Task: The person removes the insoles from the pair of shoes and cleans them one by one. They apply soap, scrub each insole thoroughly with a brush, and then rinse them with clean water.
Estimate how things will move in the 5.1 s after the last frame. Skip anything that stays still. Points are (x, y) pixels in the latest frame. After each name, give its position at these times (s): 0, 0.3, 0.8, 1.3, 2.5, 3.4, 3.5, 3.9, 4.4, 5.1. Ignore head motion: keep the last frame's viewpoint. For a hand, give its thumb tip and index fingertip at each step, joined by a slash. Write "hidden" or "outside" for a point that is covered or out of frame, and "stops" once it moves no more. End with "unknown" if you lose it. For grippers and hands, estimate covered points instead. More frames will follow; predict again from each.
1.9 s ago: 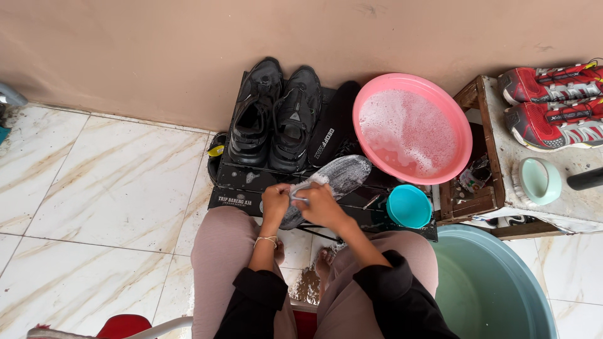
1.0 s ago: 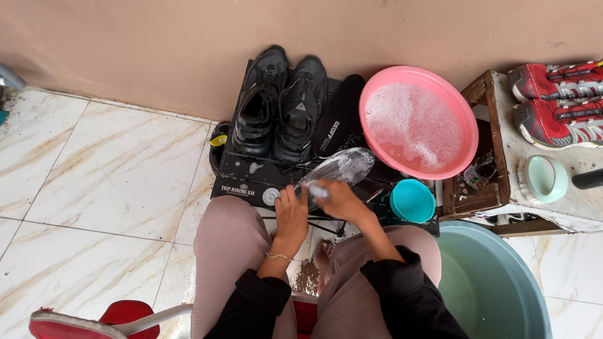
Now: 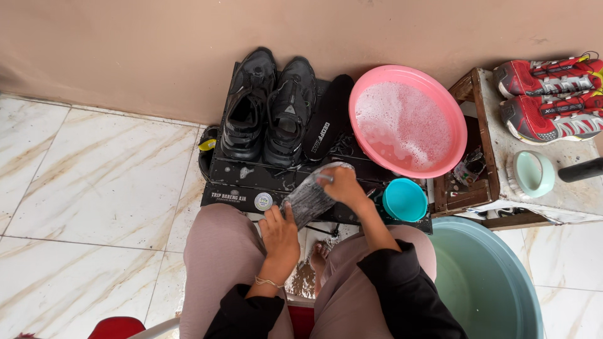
black shoe insole: (311, 199) (310, 197) (319, 181) (327, 180) (322, 180) (317, 188) stops
small pale blue scrub brush: (328, 176) (327, 177) (344, 168) (279, 194) (345, 172) (307, 182) (295, 200) (308, 190) (366, 168) (306, 194)
left hand: (286, 238)/(286, 204) (283, 237)/(284, 201) (312, 202)/(286, 166) (269, 198)/(274, 200) (298, 202)/(294, 194) (272, 201)/(273, 203) (269, 201)/(270, 203) (278, 199)/(278, 199) (295, 224)/(294, 220) (279, 205)/(282, 203)
right hand: (318, 181)/(317, 178) (320, 180)/(319, 177) (337, 167)/(341, 163) (276, 192)/(275, 193) (344, 163)/(344, 160) (301, 186)/(298, 182) (287, 203)/(284, 199) (299, 188)/(297, 186) (364, 154)/(361, 151) (301, 195)/(296, 197)

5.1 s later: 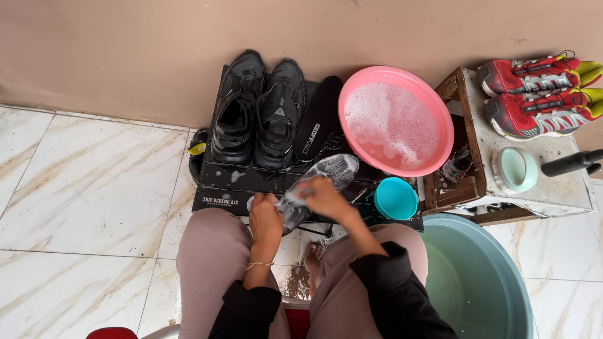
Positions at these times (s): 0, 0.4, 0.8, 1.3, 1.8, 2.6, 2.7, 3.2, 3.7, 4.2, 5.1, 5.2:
black shoe insole: (314, 191) (307, 195) (306, 197) (276, 189) (302, 193) (313, 206) (309, 206) (301, 209) (296, 207) (310, 201) (292, 193) (294, 197)
small pale blue scrub brush: (299, 195) (329, 171) (330, 172) (350, 178) stops
teal plastic water scoop: (396, 199) (396, 199) (396, 199) (396, 199) (395, 199) (329, 147) (325, 142) (329, 139) (328, 141) (333, 138) (343, 139) (341, 137)
left hand: (272, 207)/(275, 205) (270, 207)/(275, 205) (272, 212)/(275, 211) (238, 203)/(242, 199) (259, 188)/(257, 180) (299, 159)/(300, 150) (295, 153)/(296, 145) (304, 155)/(302, 151) (301, 157)/(304, 153) (305, 150)/(306, 143) (297, 142)/(298, 140) (309, 151)/(310, 145)
right hand: (294, 196)/(288, 198) (316, 171)/(318, 167) (323, 159)/(324, 158) (350, 167)/(351, 164) (407, 211)/(406, 200) (351, 148)/(343, 133) (348, 143)/(341, 128) (351, 142)/(347, 126) (350, 143)/(347, 126) (358, 142)/(356, 122) (368, 145)/(365, 125) (367, 144)/(364, 122)

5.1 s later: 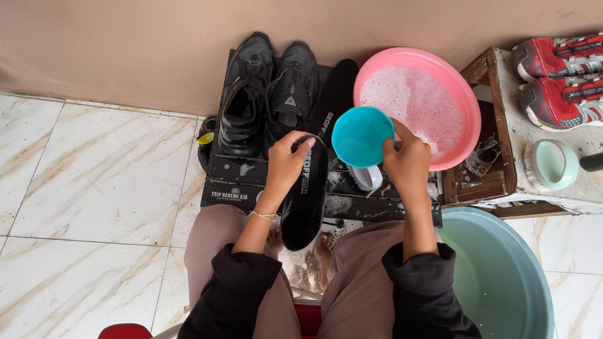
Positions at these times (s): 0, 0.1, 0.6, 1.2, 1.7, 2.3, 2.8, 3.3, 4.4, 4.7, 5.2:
black shoe insole: (305, 193) (308, 198) (314, 194) (323, 158) (306, 140) (246, 88) (250, 83) stops
black shoe insole: (334, 100) (334, 100) (334, 100) (334, 100) (334, 100) (334, 100) (329, 104) (322, 125) (328, 188) (333, 180) (337, 183)
small pale blue scrub brush: (366, 176) (366, 176) (366, 176) (366, 176) (366, 176) (366, 176) (366, 176) (366, 176) (415, 133) (397, 134) (285, 199)
teal plastic water scoop: (363, 137) (360, 134) (385, 135) (412, 197) (405, 190) stops
left hand: (312, 139)/(313, 136) (325, 149)/(326, 142) (322, 147)/(327, 140) (302, 129)/(303, 118) (262, 120)/(262, 111) (248, 125)/(231, 139) (228, 136)/(237, 143) (317, 163)/(303, 169) (279, 205)/(269, 200) (288, 200)/(267, 194) (282, 202)/(279, 204)
right hand: (391, 142)/(388, 120) (390, 141)/(387, 117) (411, 146)/(407, 125) (432, 205)/(427, 189) (428, 182)/(432, 180) (330, 165)/(331, 160) (322, 145)/(323, 164) (320, 167)/(322, 177) (405, 129)/(418, 125) (388, 136)/(393, 130) (279, 199)/(278, 196)

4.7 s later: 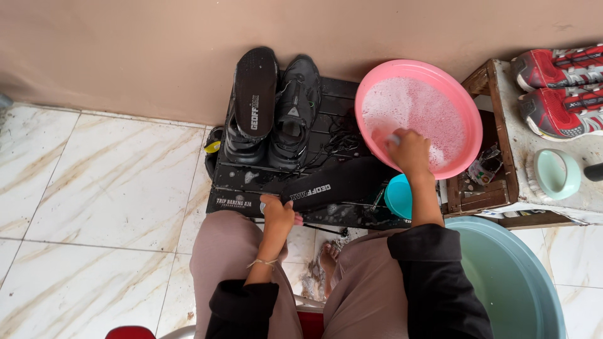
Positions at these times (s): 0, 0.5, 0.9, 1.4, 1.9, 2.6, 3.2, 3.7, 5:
black shoe insole: (334, 185) (332, 190) (326, 189) (324, 186) (323, 188) (326, 190) (329, 190) (324, 194) (320, 199)
small pale blue scrub brush: (397, 141) (287, 202) (284, 191) (287, 185) (292, 189) (275, 202) (289, 202) (285, 205) (296, 210)
left hand: (290, 205)/(270, 198) (285, 207)/(282, 208) (280, 208)/(282, 209) (280, 206)/(283, 207) (279, 206)/(283, 205) (279, 210)/(282, 208) (281, 207)/(283, 207) (277, 209)/(280, 208) (272, 203)/(276, 200)
right hand: (388, 143)/(394, 137) (281, 203)/(280, 199) (277, 196)/(276, 197) (284, 188)/(281, 189) (288, 193)/(285, 192) (270, 209)/(268, 208) (283, 207)/(280, 207) (274, 209)/(273, 209) (293, 214)/(293, 217)

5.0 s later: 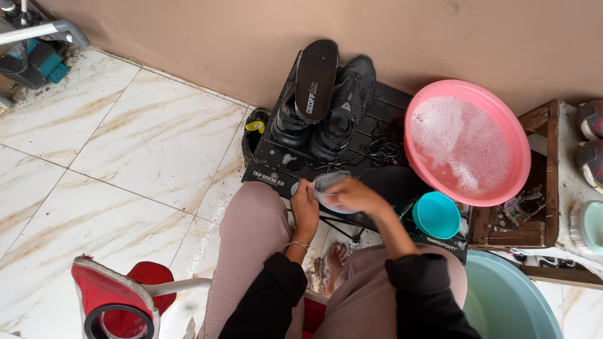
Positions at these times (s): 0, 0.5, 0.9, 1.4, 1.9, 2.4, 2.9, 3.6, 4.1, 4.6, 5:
black shoe insole: (369, 187) (370, 188) (372, 186) (373, 185) (344, 171) (336, 228) (338, 248) (337, 241) (334, 240) (333, 242) (336, 235)
small pale blue scrub brush: (332, 199) (325, 190) (331, 186) (331, 177) (371, 164) (382, 170) (350, 184) (350, 176) (349, 181) (343, 188) (355, 180)
left hand: (308, 187)/(312, 186) (309, 189)/(315, 191) (312, 189)/(316, 191) (330, 189)/(325, 188) (295, 174)/(293, 175) (332, 165)/(329, 159) (337, 187)/(335, 182) (333, 189)/(326, 180) (329, 188)/(321, 179) stops
right hand: (328, 202)/(326, 205) (322, 192)/(314, 192) (331, 179)/(324, 180) (328, 173)/(324, 168) (380, 156)/(375, 156) (393, 164)/(387, 159) (342, 183)/(342, 182) (345, 174)/(348, 174) (346, 176)/(346, 177) (333, 183)/(330, 185) (349, 176)/(352, 178)

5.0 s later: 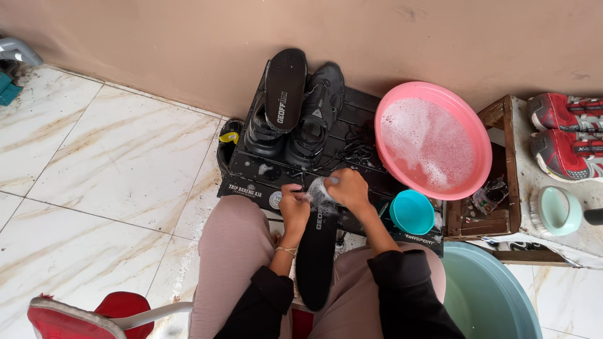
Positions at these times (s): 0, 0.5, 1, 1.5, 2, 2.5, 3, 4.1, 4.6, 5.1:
black shoe insole: (317, 243) (317, 241) (327, 174) (337, 175) (339, 179) (335, 182) (333, 179) (339, 181) (334, 185) (331, 189)
small pale blue scrub brush: (331, 186) (341, 186) (399, 198) (426, 156) (338, 189) (322, 188) (313, 187) (310, 208) (332, 175) (329, 187)
left hand: (303, 197)/(298, 189) (310, 186)/(309, 173) (276, 183)/(273, 174) (302, 204)/(296, 192) (301, 211)/(291, 203) (301, 223)/(282, 205) (303, 225)/(284, 207) (302, 216)/(291, 205) (295, 217)/(289, 209) (292, 223)/(278, 202)
right hand: (324, 183)/(327, 185) (335, 172)/(334, 173) (387, 182)/(392, 181) (422, 153)/(424, 149) (331, 187)/(334, 183) (317, 190)/(325, 185) (304, 191)/(314, 189) (306, 213)/(313, 210) (326, 173)/(332, 178) (323, 183)/(330, 177)

